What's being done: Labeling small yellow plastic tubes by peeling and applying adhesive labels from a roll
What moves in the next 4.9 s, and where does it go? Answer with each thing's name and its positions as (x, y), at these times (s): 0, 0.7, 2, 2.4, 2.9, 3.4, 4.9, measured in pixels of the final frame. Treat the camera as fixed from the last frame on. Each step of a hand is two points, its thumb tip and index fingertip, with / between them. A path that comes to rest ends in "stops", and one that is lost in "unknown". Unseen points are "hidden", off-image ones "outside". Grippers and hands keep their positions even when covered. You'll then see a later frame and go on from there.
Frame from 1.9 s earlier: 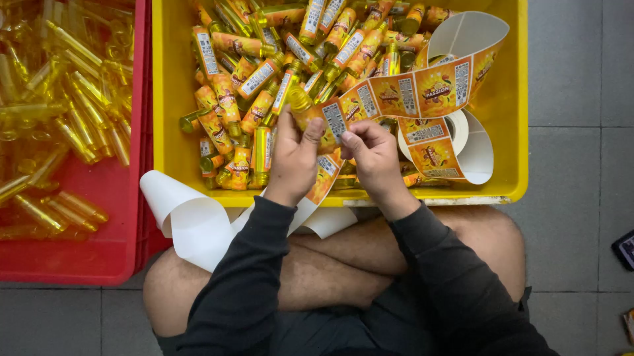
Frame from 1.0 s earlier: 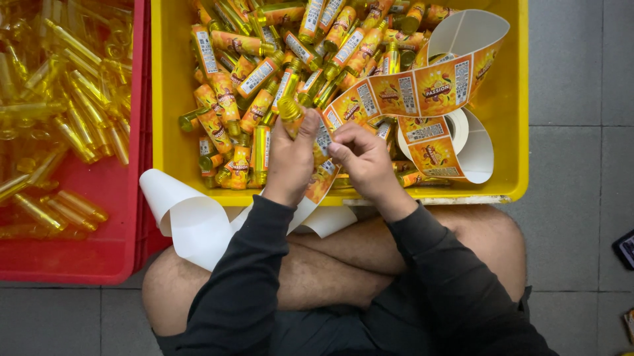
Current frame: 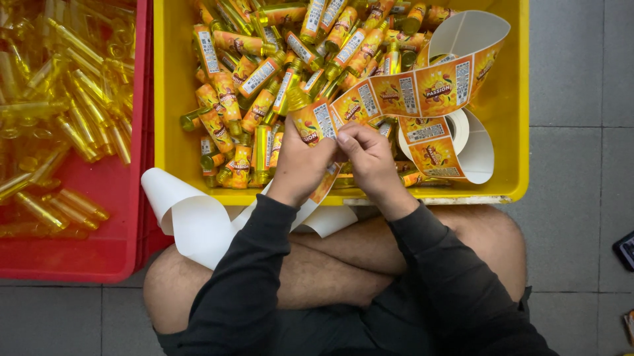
yellow plastic tube: (307, 121) (307, 119) (332, 126) (338, 124) (337, 125) (330, 130) (328, 138)
orange adhesive label: (317, 123) (324, 120) (343, 124) (351, 121) (350, 123) (339, 129) (338, 142)
left hand: (330, 146)/(320, 118) (329, 130)/(318, 109) (345, 142)/(331, 113) (340, 138)/(336, 109) (338, 134)/(336, 107) (349, 137)/(323, 119) (326, 131)/(324, 129)
right hand: (337, 135)/(332, 151) (332, 144)/(332, 125) (366, 122)/(361, 104) (367, 123)/(366, 106) (364, 124)/(364, 108) (349, 133)/(362, 115) (354, 126)/(353, 123)

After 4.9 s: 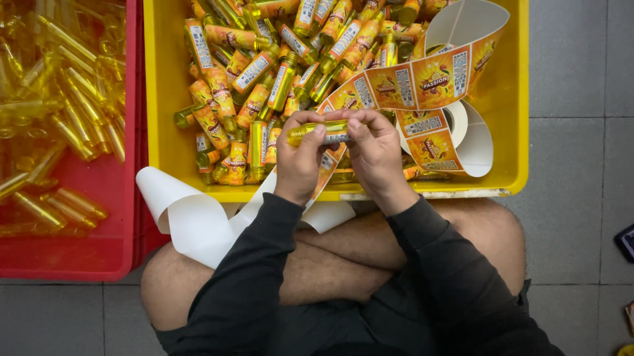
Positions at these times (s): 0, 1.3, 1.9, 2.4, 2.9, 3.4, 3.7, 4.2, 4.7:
roll of orange labels with backing strip: (417, 85) (417, 85) (417, 85) (416, 86) (413, 91) (414, 84) (407, 84) (409, 79) (418, 108)
yellow plastic tube: (326, 133) (315, 129) (250, 79) (256, 113) stops
orange adhesive label: (336, 136) (322, 134) (259, 71) (253, 109) stops
orange adhesive label: (328, 166) (328, 166) (328, 166) (321, 155) (325, 136) (348, 152) (330, 143) (360, 112) (240, 158)
orange adhesive label: hidden hidden (334, 116) (334, 116) (334, 116) (323, 126) (308, 113) (333, 89) (301, 127)
left hand: (324, 126)/(321, 124) (327, 126)/(309, 118) (273, 93)/(190, 68) (294, 167)/(296, 126) (304, 166)/(320, 112) (304, 166)/(307, 104) (304, 165)/(315, 109) (267, 172)/(274, 120) (317, 198)/(292, 134)
right hand: (352, 121)/(351, 117) (347, 131)/(340, 115) (354, 124)/(367, 99) (294, 182)/(307, 150) (314, 151)/(302, 142) (310, 160)/(321, 137) (316, 156)/(314, 146) (386, 102)/(379, 108) (300, 153)/(302, 142)

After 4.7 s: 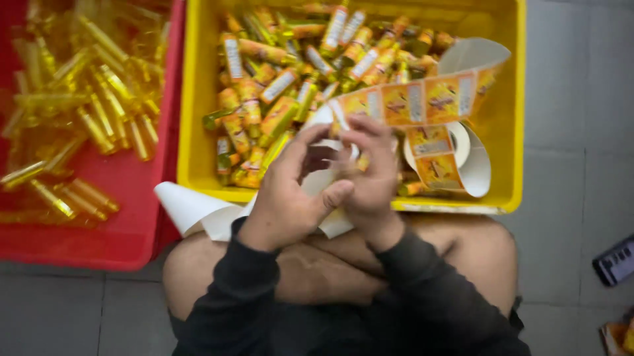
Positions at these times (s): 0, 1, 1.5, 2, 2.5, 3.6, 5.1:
yellow plastic tube: (52, 199) (40, 202) (60, 189) (294, 135) (314, 137) (324, 143) (344, 146)
orange adhesive label: (346, 133) outside outside (377, 156) (431, 152) (381, 145) (368, 150)
left hand: (354, 189)/(331, 128) (54, 205)/(28, 206) (78, 198)/(48, 199) (308, 160)/(285, 126) (324, 150)/(315, 123) (320, 153)/(325, 121) (333, 151)/(341, 116)
right hand: (337, 147)/(340, 136) (48, 176)/(61, 185) (127, 135)/(133, 147) (400, 159)/(409, 163) (414, 170)/(425, 162) (378, 155)/(386, 143) (385, 157)/(395, 157)

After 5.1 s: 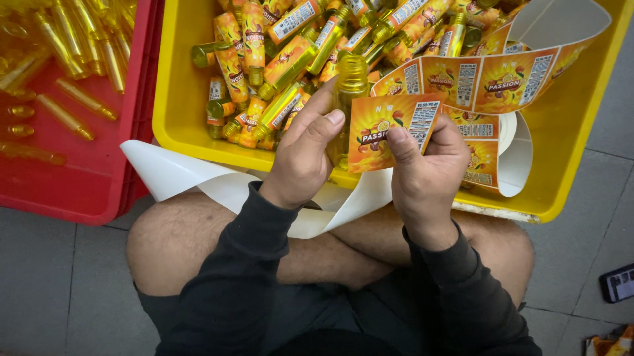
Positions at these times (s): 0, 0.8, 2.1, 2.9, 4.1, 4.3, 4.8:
yellow plastic tube: (349, 107) (351, 111) (358, 115) (351, 113) (328, 125) (343, 133) (342, 128)
orange adhesive label: (393, 131) (391, 131) (390, 128) (382, 125) (378, 109) (385, 110) (392, 124)
left hand: (338, 116)/(356, 68) (340, 120)/(361, 70) (380, 172)/(375, 87) (373, 135)/(370, 102) (367, 144)/(325, 110) (369, 140)/(345, 108) (377, 139)/(359, 121)
right hand: (398, 132)/(409, 133) (395, 130)/(405, 131) (426, 114)/(409, 122) (421, 107)/(402, 125) (379, 135)/(432, 82) (394, 128)/(445, 83) (394, 129)/(445, 107)

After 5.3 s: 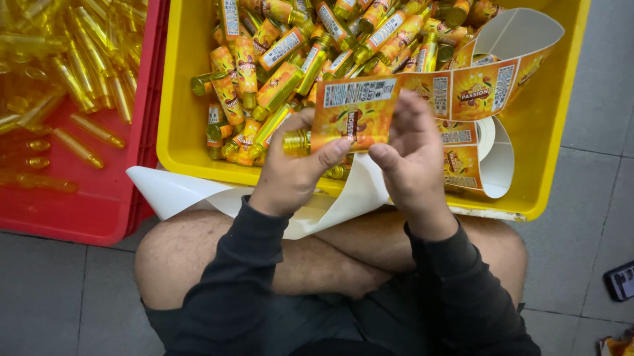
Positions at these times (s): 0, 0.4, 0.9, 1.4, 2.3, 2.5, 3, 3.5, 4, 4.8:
yellow plastic tube: (327, 141) (331, 142) (332, 139) (335, 135) (338, 133) (337, 135) (340, 130) stops
orange adhesive label: (355, 115) (350, 115) (352, 113) (358, 114) (360, 116) (357, 118) (359, 119) (357, 122) (354, 124) (352, 131)
left hand: (350, 147)/(338, 127) (348, 151)/(335, 119) (349, 149)/(339, 113) (347, 150)/(334, 111) (347, 149)/(332, 109) (333, 139)/(330, 110) (348, 140)/(329, 107) (343, 143)/(329, 113) (345, 143)/(325, 112) (330, 139)/(313, 116)
right hand: (370, 145)/(399, 91) (360, 142)/(364, 116) (357, 145)/(368, 105) (361, 144)/(378, 105) (372, 142)/(390, 96) (373, 139)/(383, 102) (359, 139)/(382, 102) (372, 135)/(389, 97) (365, 139)/(386, 102) (376, 143)/(389, 110)

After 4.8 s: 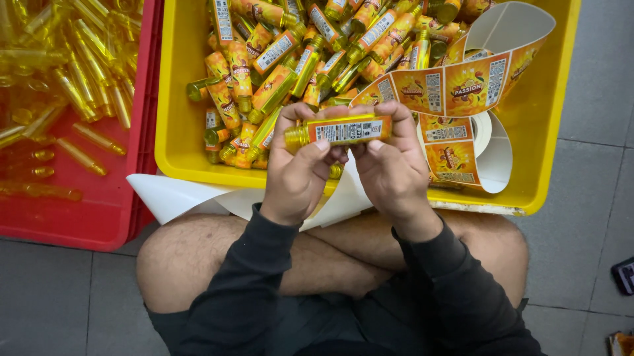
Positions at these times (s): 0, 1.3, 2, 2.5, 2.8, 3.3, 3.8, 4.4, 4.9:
roll of orange labels with backing strip: (445, 92) (445, 92) (445, 92) (445, 92) (445, 92) (435, 90) (432, 90) (428, 92) (425, 100)
yellow plastic tube: (338, 133) (344, 140) (348, 146) (350, 146) (303, 107) (210, 56) stops
orange adhesive label: (349, 132) (355, 146) (360, 153) (360, 155) (320, 109) (213, 61) stops
orange adhesive label: (375, 94) (375, 94) (375, 94) (375, 94) (375, 94) (359, 117) (361, 134) (370, 151) (454, 98)
left hand: (326, 141)/(308, 119) (337, 151)/(315, 129) (345, 155)/(321, 138) (342, 150)/(324, 138) (296, 111)/(278, 105) (343, 161)/(329, 131) (336, 165)/(349, 137) (324, 167)/(354, 146) (323, 151)/(330, 117)
right hand: (373, 143)/(384, 109) (377, 145)/(389, 122) (377, 150)/(395, 136) (382, 149)/(397, 140) (423, 115)/(408, 87) (357, 145)/(358, 120) (350, 144)/(351, 128) (369, 139)/(359, 140) (486, 110)/(479, 99)

